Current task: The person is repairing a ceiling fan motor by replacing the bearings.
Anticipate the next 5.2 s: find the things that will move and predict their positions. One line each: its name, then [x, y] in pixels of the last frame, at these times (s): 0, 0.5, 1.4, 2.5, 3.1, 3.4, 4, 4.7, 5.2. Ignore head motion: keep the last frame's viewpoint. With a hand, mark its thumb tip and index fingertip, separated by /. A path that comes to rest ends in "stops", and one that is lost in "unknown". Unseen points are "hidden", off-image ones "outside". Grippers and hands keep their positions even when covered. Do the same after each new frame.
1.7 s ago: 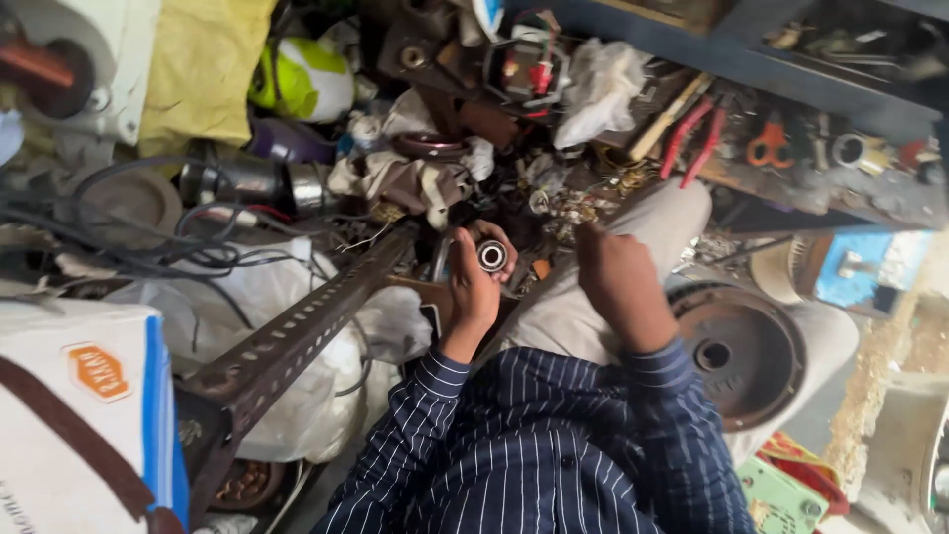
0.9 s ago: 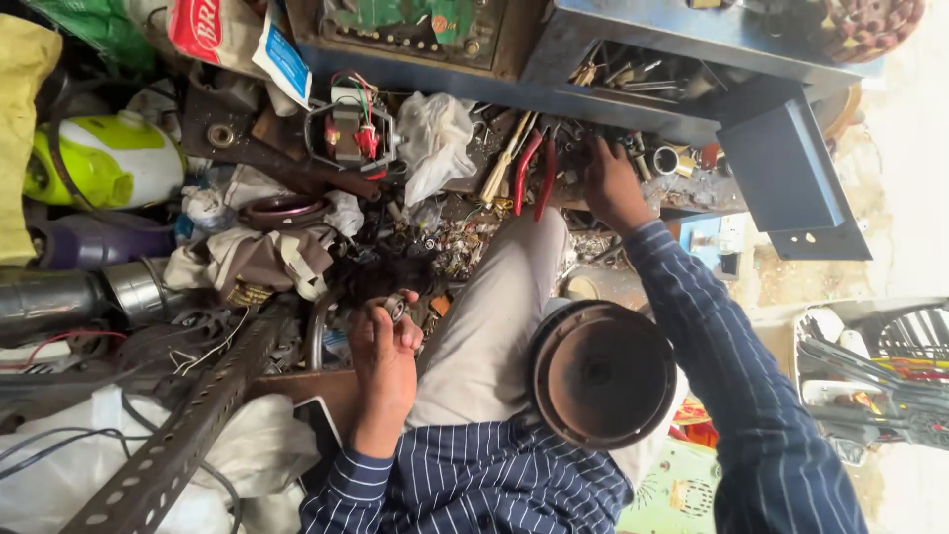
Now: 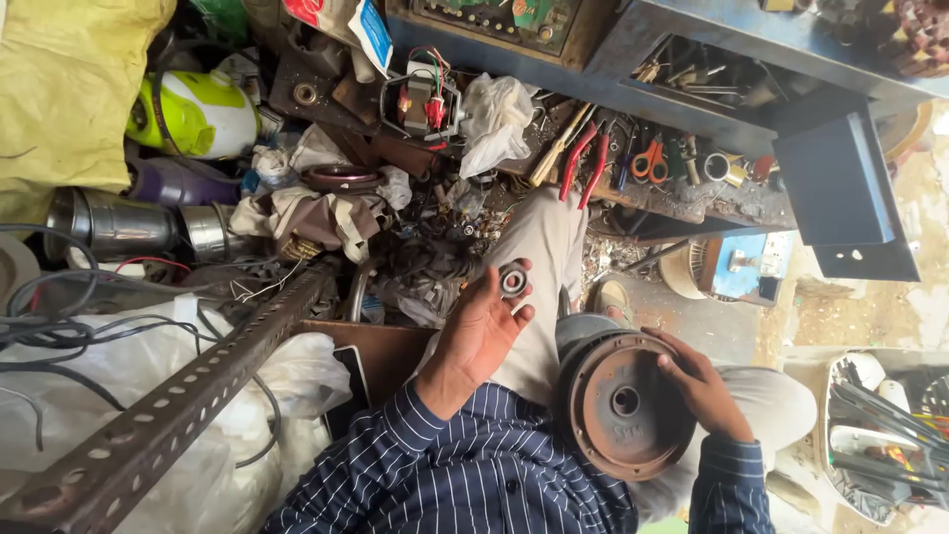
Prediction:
small steel ball bearing: [513, 280] [549, 327] [660, 439] [666, 471] [650, 471] [649, 470] [673, 427] [666, 400] [665, 415]
round brown fan motor housing: [627, 403] [624, 406] [626, 374] stops
left hand: [485, 272]/[508, 269] [518, 330]/[544, 327] [622, 427]/[649, 418] [615, 528]/[654, 463] [604, 514]/[639, 458] [609, 510]/[639, 453] [664, 467]/[666, 426] [666, 449]/[667, 408] [656, 477]/[663, 422]
right hand: [655, 362]/[645, 336] [650, 359]/[642, 331] [646, 463]/[696, 423] [644, 506]/[687, 467] [620, 502]/[683, 469] [622, 497]/[679, 448] [639, 442]/[689, 403] [646, 416]/[658, 376] [647, 424]/[655, 404]

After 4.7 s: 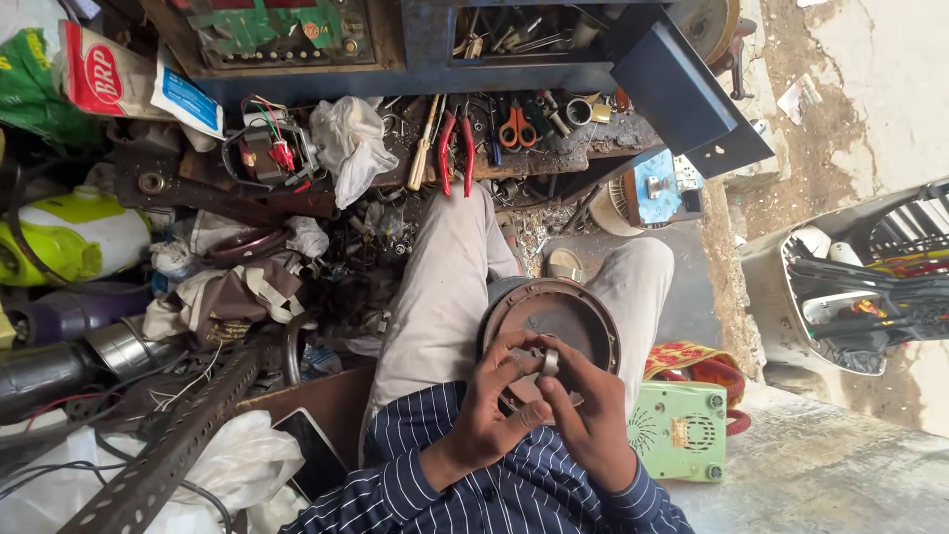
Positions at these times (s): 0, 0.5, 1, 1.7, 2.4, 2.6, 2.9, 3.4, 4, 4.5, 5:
small steel ball bearing: [549, 360] [562, 371] [556, 363] [524, 357] [524, 354] [524, 352] [517, 348] [586, 346] [544, 334] stops
left hand: [547, 411]/[552, 368] [539, 442]/[547, 384] [531, 433]/[541, 370] [468, 358]/[525, 358] [460, 354]/[533, 342] [458, 354]/[529, 348] [457, 352]/[519, 349] [463, 362]/[480, 340] [319, 331]/[297, 313] [201, 344]/[78, 330] [265, 415]/[220, 368]
right hand: [545, 381]/[545, 339] [550, 388]/[552, 366] [532, 386]/[556, 347] [539, 411]/[543, 338] [547, 407]/[559, 328] [565, 400]/[560, 366] [571, 398]/[580, 409] [575, 360]/[584, 321] [647, 304]/[698, 253] [615, 159]/[590, 159] [447, 84]/[428, 87]

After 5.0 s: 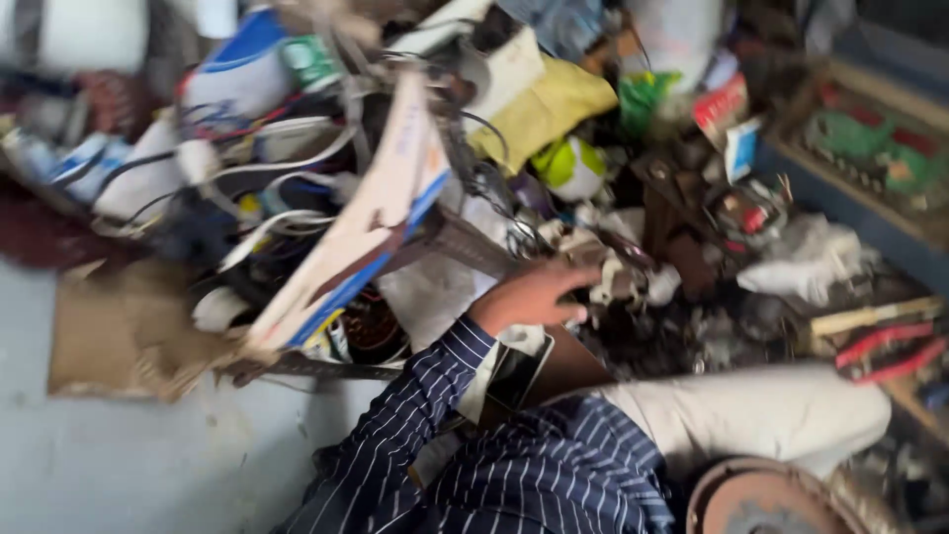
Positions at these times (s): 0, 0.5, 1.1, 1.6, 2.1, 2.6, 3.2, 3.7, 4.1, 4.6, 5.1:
blue and white grease pouch: [741, 148] [741, 148] [741, 148] [708, 130] [745, 173] [764, 527] outside outside outside outside outside
left hand: [582, 317]/[599, 272] [595, 319]/[611, 272] [573, 285]/[584, 245] [707, 140]/[693, 119] [711, 191]/[709, 201] outside/[784, 510] outside outside outside outside/[811, 531] outside
right hand: outside/[943, 306] outside/[939, 231] outside/[927, 402] outside unknown

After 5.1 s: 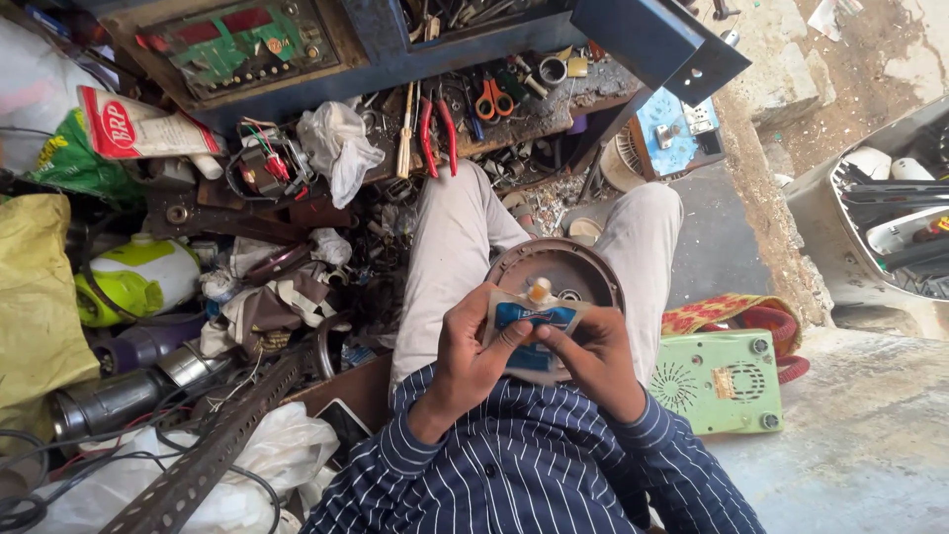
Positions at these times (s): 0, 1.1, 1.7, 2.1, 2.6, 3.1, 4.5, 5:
small steel ball bearing: [569, 298] [569, 298] [569, 298] [571, 310] [566, 319] [540, 324] [555, 335] [553, 337]
blue and white grease pouch: [532, 328] [493, 327] [451, 309] [495, 299] [491, 287] [482, 284] stops
left hand: [528, 323]/[524, 316] [522, 323]/[510, 311] [469, 288]/[462, 284] [509, 275]/[494, 257] [507, 316]/[495, 295] [488, 323]/[508, 305] [496, 337]/[509, 328] [498, 339]/[510, 328]
right hand: [544, 330]/[538, 321] [546, 344]/[548, 297] [613, 317]/[607, 279] [562, 327]/[559, 267] [546, 330]/[592, 265] [519, 374]/[550, 293] [592, 375]/[547, 308] [578, 413]/[540, 328]

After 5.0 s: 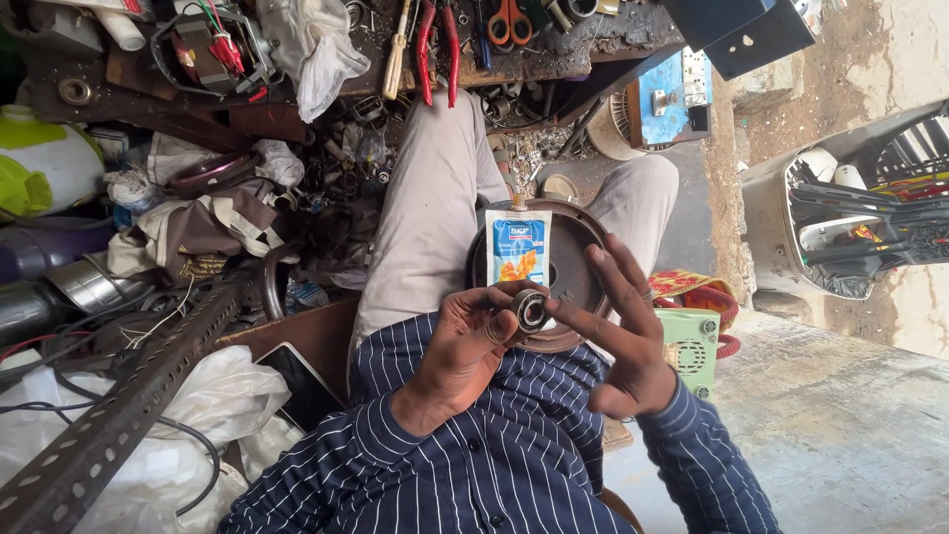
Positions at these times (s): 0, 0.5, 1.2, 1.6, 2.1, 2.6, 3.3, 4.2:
small steel ball bearing: [532, 309] [526, 295] [525, 295] [518, 297] [520, 295] [530, 301] [525, 299] [493, 276]
left hand: [508, 318]/[521, 307] [506, 312]/[522, 286] [510, 320]/[518, 287] [504, 322]/[514, 289] [502, 318]/[514, 289] [511, 324]/[521, 294] [510, 322]/[517, 291] [481, 300]/[491, 274]
right hand: [591, 407]/[551, 309] [685, 353]/[559, 283] [591, 385]/[546, 286] [547, 387]/[545, 291] [557, 388]/[541, 292] [608, 395]/[556, 280] [537, 400]/[548, 289] [635, 329]/[597, 262]

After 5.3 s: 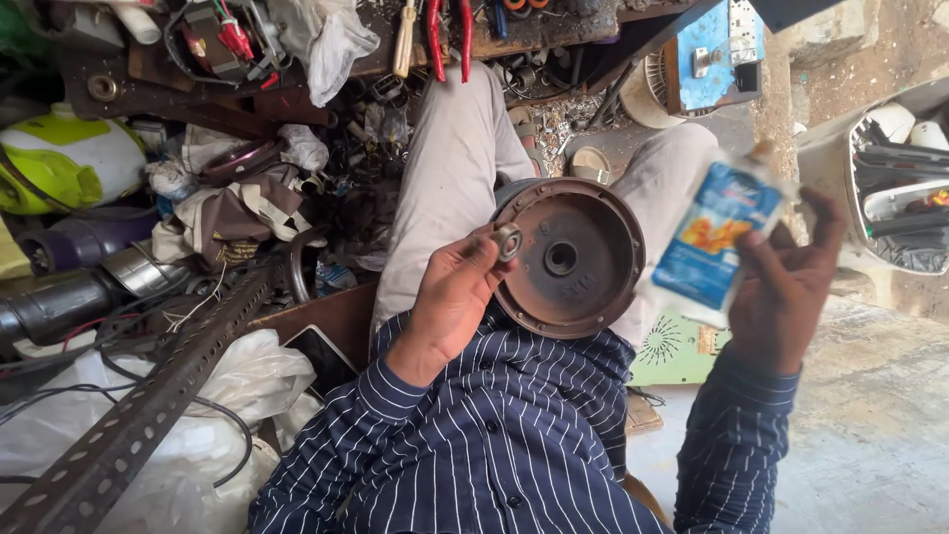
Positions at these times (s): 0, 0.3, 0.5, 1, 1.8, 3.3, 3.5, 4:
small steel ball bearing: [507, 240] [555, 259] [551, 259] [542, 258] [528, 257] [528, 257] [528, 257] [540, 262]
blue and white grease pouch: [716, 234] [745, 226] [747, 227] [597, 271] [463, 342] outside outside outside
left hand: [483, 241]/[505, 238] [553, 256]/[548, 252] [564, 257]/[543, 262] [565, 265]/[557, 215] [486, 311]/[480, 290] [423, 8]/[418, 0] [421, 38]/[406, 24] [475, 255]/[446, 198]
right hand: [743, 238]/[805, 190] [768, 233]/[833, 192] [769, 234]/[837, 188] [615, 271]/[685, 212] [500, 308]/[536, 261] [671, 262]/[675, 207] [677, 257]/[679, 205] [536, 285]/[548, 210]

